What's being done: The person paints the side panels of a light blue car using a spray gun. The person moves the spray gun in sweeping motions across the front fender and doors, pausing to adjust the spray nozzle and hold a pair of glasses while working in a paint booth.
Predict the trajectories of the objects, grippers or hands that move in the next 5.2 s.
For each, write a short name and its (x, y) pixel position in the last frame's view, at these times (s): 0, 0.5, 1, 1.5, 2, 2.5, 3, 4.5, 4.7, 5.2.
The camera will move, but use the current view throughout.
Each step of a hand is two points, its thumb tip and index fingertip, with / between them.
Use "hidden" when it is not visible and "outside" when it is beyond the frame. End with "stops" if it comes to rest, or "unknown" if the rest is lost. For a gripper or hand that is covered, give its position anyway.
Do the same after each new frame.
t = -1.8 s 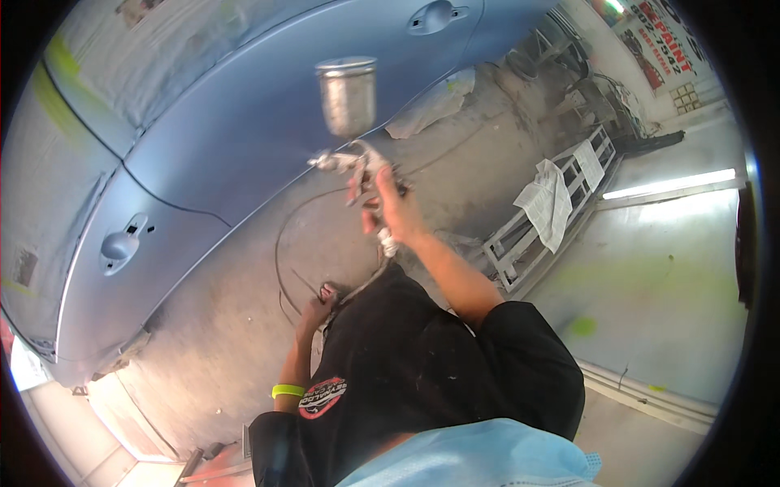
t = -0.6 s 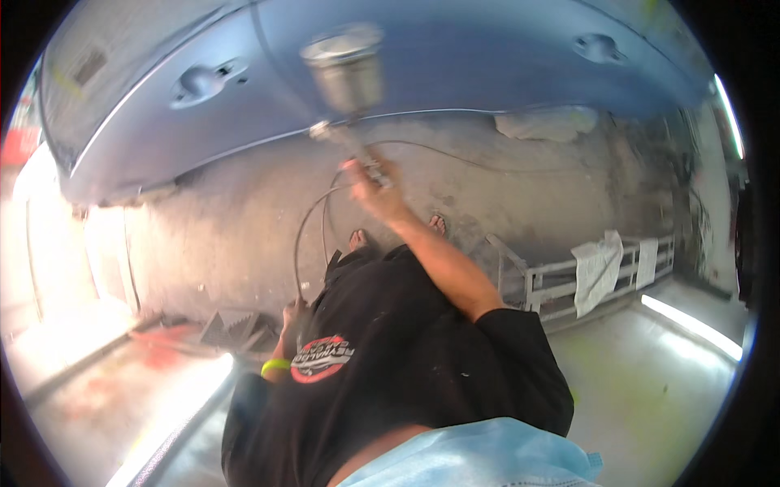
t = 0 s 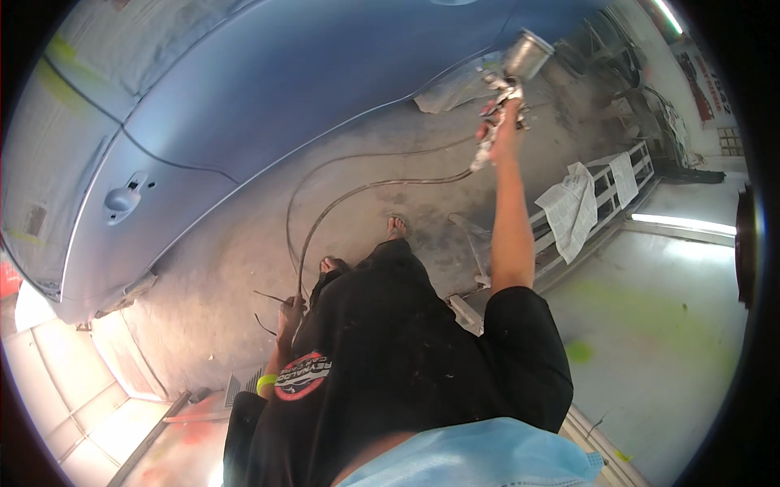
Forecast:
metal spray gun with paint cup: (508, 89) (569, 102) (266, 202) (473, 113) (577, 103) (339, 164) (384, 148) (226, 241) (330, 155) (562, 93)
long dark air hose: (353, 191) (399, 194) (266, 283) (345, 197) (422, 184) (288, 256) (304, 233) (260, 306) (293, 247) (446, 166)
black-framed glasses: (275, 312) (290, 288) (274, 372) (278, 326) (290, 290) (271, 346) (262, 350) (262, 376) (263, 347) (296, 274)
left hand: (299, 295)/(302, 304) (318, 278)/(319, 287) (287, 340)/(295, 348) (303, 310)/(308, 320) (324, 283)/(324, 291) (290, 332)/(296, 341) (285, 333)/(292, 342) (279, 353)/(289, 361) (290, 332)/(296, 343) (331, 280)/(330, 287)
right hand: (516, 102)/(493, 102) (556, 111)/(546, 116) (283, 235)/(288, 226) (492, 138)/(455, 137) (572, 105)/(559, 112) (333, 209)/(339, 198) (387, 172)/(377, 179) (249, 262)/(253, 246) (334, 185)/(336, 185) (560, 101)/(548, 104)

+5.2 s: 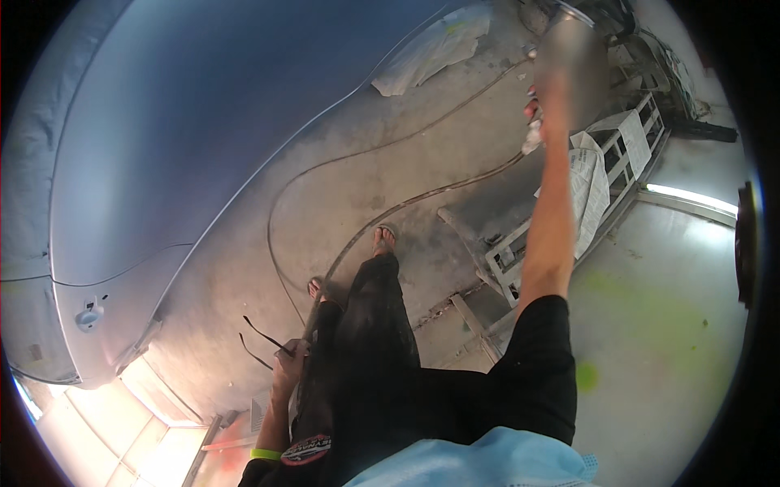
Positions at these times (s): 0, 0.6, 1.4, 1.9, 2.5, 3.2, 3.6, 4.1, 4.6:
metal spray gun with paint cup: (558, 61) (411, 154) (305, 195) (562, 88) (281, 231) (341, 171) (541, 88) (337, 195) (218, 307)
long dark air hose: (400, 205) (302, 271) (279, 292) (380, 213) (254, 317) (286, 281) (370, 218) (279, 287) (246, 361)
black-framed glasses: (264, 345) (245, 375) (251, 395) (254, 342) (248, 406) (250, 392) (259, 354) (244, 385) (247, 419)
left hand: (301, 344)/(304, 347) (276, 367)/(281, 371) (275, 383)/(280, 388) (292, 344)/(295, 347) (272, 394)/(279, 399) (280, 383)/(284, 385) (293, 350)/(296, 352) (272, 378)/(277, 381) (266, 408)/(274, 412)
right hand: (557, 75)/(539, 79) (400, 188)/(404, 179) (316, 228)/(318, 225) (549, 93)/(535, 95) (285, 263)/(292, 250) (339, 196)/(339, 202) (530, 100)/(518, 103) (331, 227)/(341, 216) (239, 322)/(240, 307)

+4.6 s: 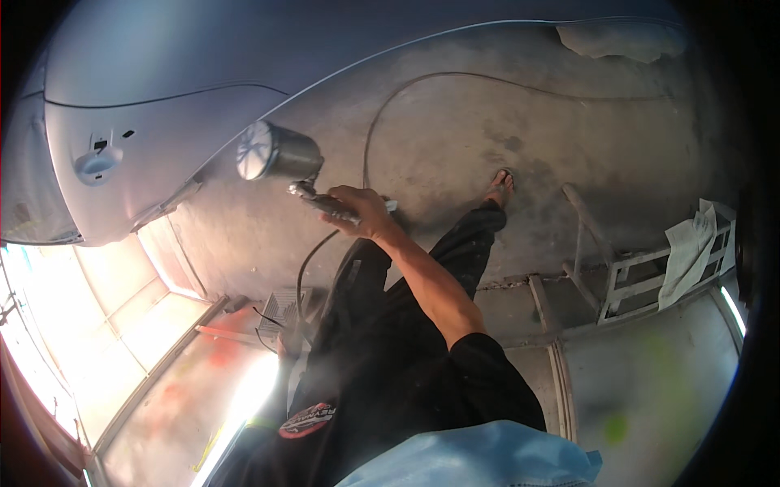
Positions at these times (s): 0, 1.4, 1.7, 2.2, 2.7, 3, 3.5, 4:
metal spray gun with paint cup: (305, 183) (417, 142) (325, 173) (557, 119) (631, 147) (498, 128) (357, 154) (557, 102)
long dark air hose: (305, 262) (326, 227) (299, 257) (424, 179) (490, 164) (393, 192) (323, 238) (443, 160)
black-framed glasses: (268, 326) (258, 309) (253, 326) (269, 290) (294, 266) (267, 279) (244, 304) (268, 256)
left hand: (298, 321)/(304, 328) (293, 303)/(296, 309) (282, 314)/(288, 319) (310, 291)/(311, 296) (337, 277)/(337, 279) (305, 284)/(305, 289) (273, 306)/(277, 303) (302, 276)/(311, 270)
right hand: (328, 213)/(337, 193) (410, 180)/(422, 166) (338, 205)/(345, 193) (558, 138)/(541, 133) (621, 155)/(612, 147) (490, 153)/(498, 146) (370, 177)/(373, 168) (552, 127)/(542, 127)

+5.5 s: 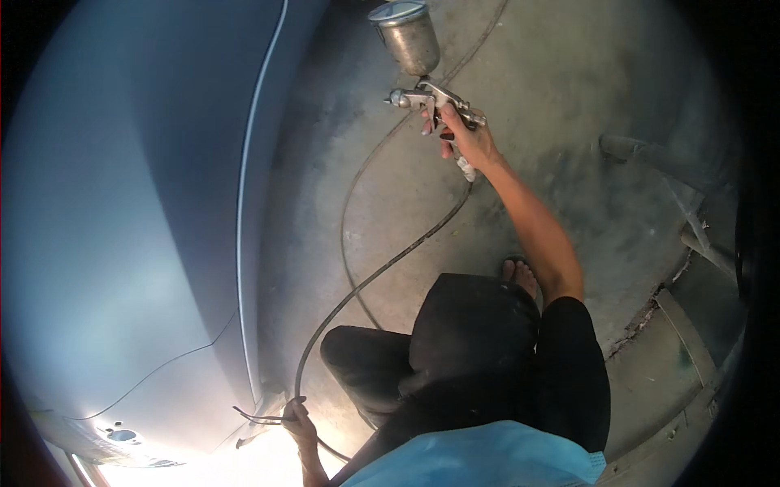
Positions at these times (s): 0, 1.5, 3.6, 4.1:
metal spray gun with paint cup: (427, 91) (396, 183) (319, 215) outside
long dark air hose: (366, 282) (360, 323) (363, 316) (375, 225)
black-framed glasses: (262, 418) (307, 456) (314, 435) (305, 357)
left hand: (296, 404)/(304, 401) (327, 431)/(336, 431) (334, 411)/(343, 412) (333, 342)/(340, 343)
right hand: (444, 98)/(431, 114) (394, 216)/(397, 197) (349, 233)/(354, 228) outside

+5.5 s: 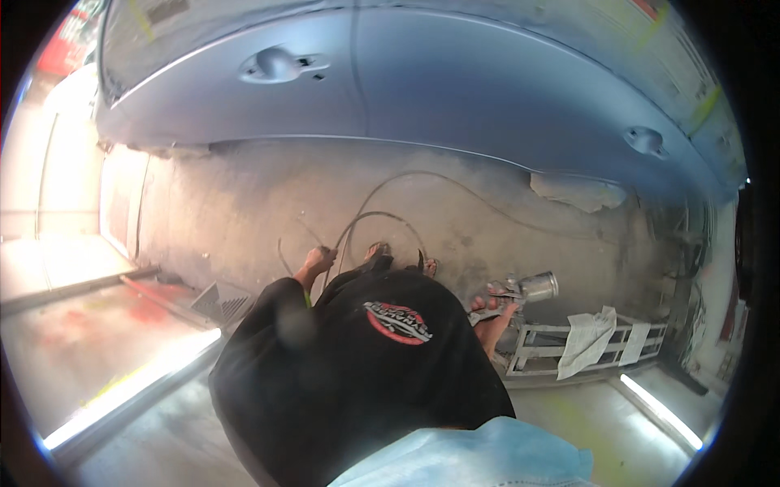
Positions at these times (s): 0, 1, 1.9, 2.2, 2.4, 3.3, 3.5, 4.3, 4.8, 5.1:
metal spray gun with paint cup: (516, 293) (514, 268) (606, 332) (644, 332) (670, 326) (725, 278) (731, 269) hidden hidden hidden
long dark air hose: (378, 213) (376, 235) (517, 270) (560, 275) (589, 273) (654, 246) (665, 255) (715, 239) (699, 249) (693, 256)
black-framed glasses: (299, 247) (295, 263) (378, 229) (428, 222) (461, 222) (537, 211) (548, 222) (594, 233) (587, 236) (583, 238)
left hand: (338, 252)/(331, 258) (339, 269)/(331, 272) (414, 247)/(403, 250) (453, 248)/(441, 250) (482, 243)/(471, 246) (558, 230)/(549, 233) (567, 238)/(558, 240) (604, 248)/(598, 252) (596, 250)/(591, 254) (592, 252)/(586, 257)
right hand: (520, 303)/(503, 292) (513, 281)/(502, 275) (602, 338)/(591, 328) (641, 339)/(630, 328) (667, 334)/(658, 323) (727, 288)/(717, 281) (732, 281)/(723, 273) unknown

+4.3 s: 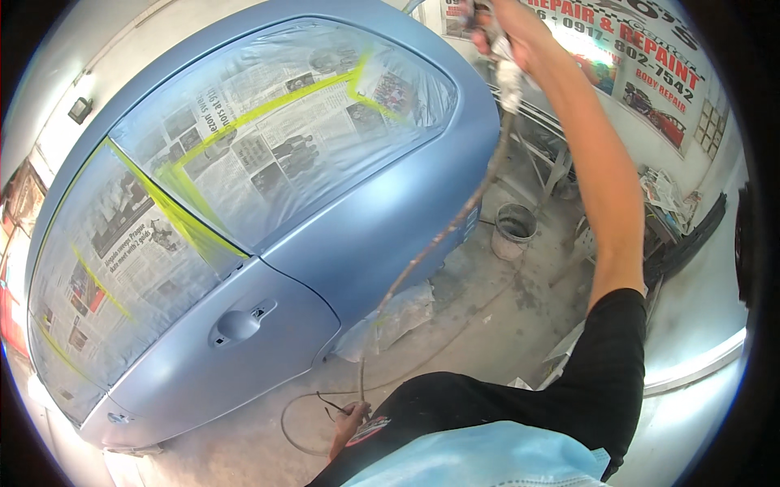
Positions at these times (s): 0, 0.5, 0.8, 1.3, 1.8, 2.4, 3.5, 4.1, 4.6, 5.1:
metal spray gun with paint cup: (487, 22) (555, 85) (578, 105) outside outside (537, 19) (376, 210) (578, 159) (486, 252) (487, 273)
long dark air hose: (420, 256) (451, 279) (466, 289) (476, 189) (484, 171) (500, 173) (396, 338) (492, 298) (417, 352) (413, 365)
black-framed glasses: (333, 407) (329, 414) (332, 416) (355, 399) (371, 387) (366, 380) (359, 447) (377, 415) (365, 454) (358, 476)
left hand: (363, 405)/(369, 407) (355, 413)/(363, 416) (357, 417)/(364, 420) (387, 398)/(392, 399) (402, 388)/(407, 389) (398, 383)/(401, 387) (384, 434)/(390, 440) (405, 411)/(408, 419) (388, 442)/(395, 447) (379, 458)/(386, 461)
right hand: outside (557, 71)/(540, 86) (573, 86)/(560, 105) outside outside outside (396, 227)/(403, 249) (581, 164)/(573, 172) (482, 284)/(478, 285) (488, 288)/(478, 297)

